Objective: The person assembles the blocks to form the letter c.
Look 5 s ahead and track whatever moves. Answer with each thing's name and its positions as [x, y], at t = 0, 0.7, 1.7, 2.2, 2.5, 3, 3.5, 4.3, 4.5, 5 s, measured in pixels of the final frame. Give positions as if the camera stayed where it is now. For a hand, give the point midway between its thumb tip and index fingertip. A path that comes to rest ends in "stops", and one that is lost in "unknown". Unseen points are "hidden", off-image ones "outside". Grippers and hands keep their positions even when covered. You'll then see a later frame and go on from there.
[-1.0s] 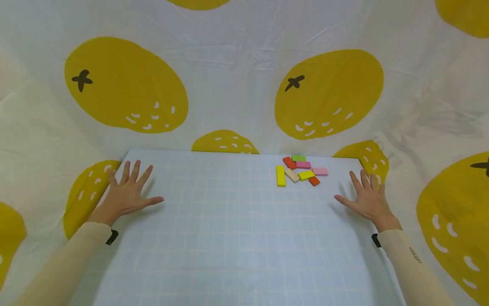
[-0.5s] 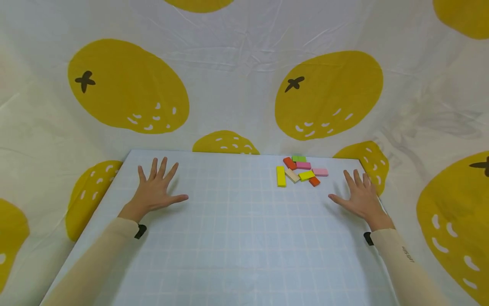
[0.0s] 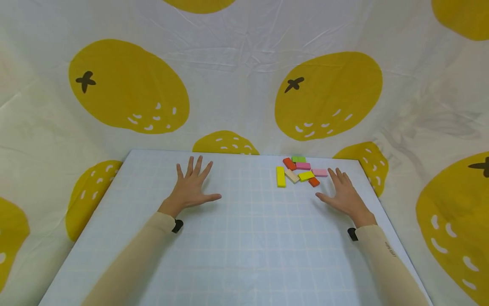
yellow block: [280, 177] [280, 177] [280, 177] [281, 177] [278, 178] [277, 180] [273, 181] [268, 181] [265, 181] [250, 182]
plain wooden block: [292, 176] [292, 176] [292, 176] [293, 182] [292, 184] [292, 184] [289, 187] [287, 188] [285, 189] [278, 190]
left hand: [215, 180] [255, 184] [282, 176] [283, 180] [279, 181] [278, 183] [272, 184] [267, 184] [265, 183] [250, 184]
right hand: [324, 183] [306, 180] [291, 177] [291, 187] [290, 186] [291, 187] [288, 188] [286, 190] [285, 190] [278, 193]

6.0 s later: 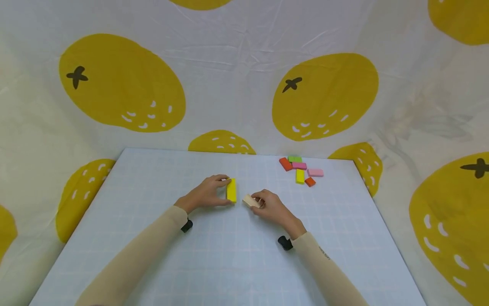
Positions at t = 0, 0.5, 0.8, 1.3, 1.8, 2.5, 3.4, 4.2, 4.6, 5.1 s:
yellow block: [231, 190] [224, 193] [221, 195] [220, 196] [220, 196] [220, 195] hidden [219, 196] stops
plain wooden block: [251, 201] [242, 210] [236, 214] [230, 217] [226, 217] stops
left hand: [231, 193] [223, 195] [219, 197] stops
right hand: [250, 205] [240, 213] [234, 218] [227, 220] [223, 220] stops

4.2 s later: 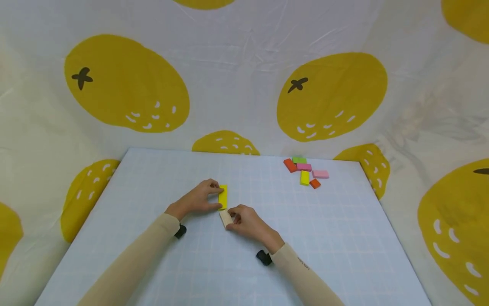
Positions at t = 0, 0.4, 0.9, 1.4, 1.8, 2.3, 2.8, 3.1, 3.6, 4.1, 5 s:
long red block: [290, 165] [290, 165] [290, 165] [290, 165] [290, 165] [289, 165] [285, 167] [284, 167] [280, 167] [272, 166] [257, 168]
right hand: [225, 223] [225, 223] [225, 221] [245, 198] [266, 180] [284, 166] [282, 168] [283, 168] [280, 168] [270, 166] [254, 168]

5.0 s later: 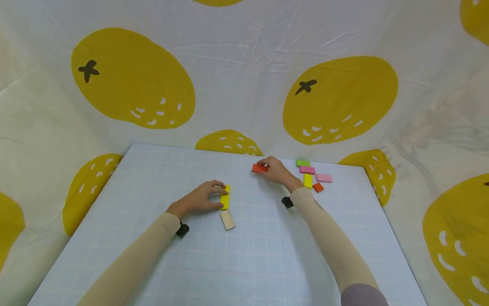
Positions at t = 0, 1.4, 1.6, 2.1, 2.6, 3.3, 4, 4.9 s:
long red block: [261, 169] [241, 179] [239, 179] [239, 179] [239, 179] [235, 178] [230, 178] [230, 179]
right hand: [257, 169] [238, 181] [237, 179] [239, 177] [238, 177] [234, 176] [230, 177] [229, 178]

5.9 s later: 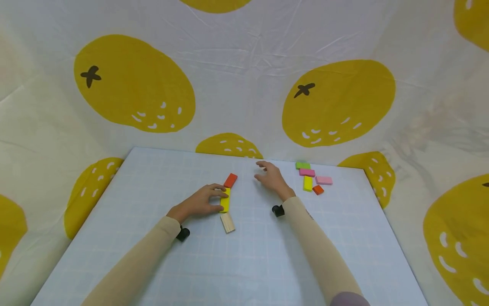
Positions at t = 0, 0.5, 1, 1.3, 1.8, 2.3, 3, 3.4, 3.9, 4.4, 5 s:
bright pink block: [307, 173] [307, 173] [306, 172] [307, 172] [297, 172] [292, 175] [286, 180] [283, 185] [278, 191] [271, 204] [262, 221]
right hand: [255, 170] [293, 171] [304, 169] [305, 169] [296, 174] [290, 176] [283, 179] [279, 186] [275, 192] [267, 206] [257, 224]

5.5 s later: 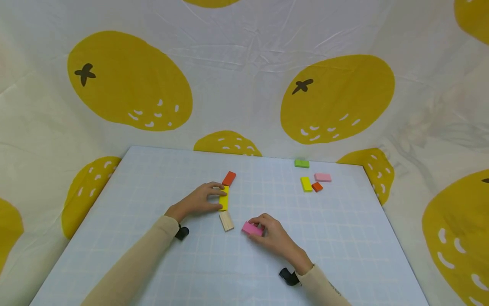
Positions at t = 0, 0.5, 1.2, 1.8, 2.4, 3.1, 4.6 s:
bright pink block: [252, 229] [247, 236] [241, 237] stops
right hand: [247, 233] [242, 238] [237, 240] [236, 239] [235, 239] [235, 238] [270, 208]

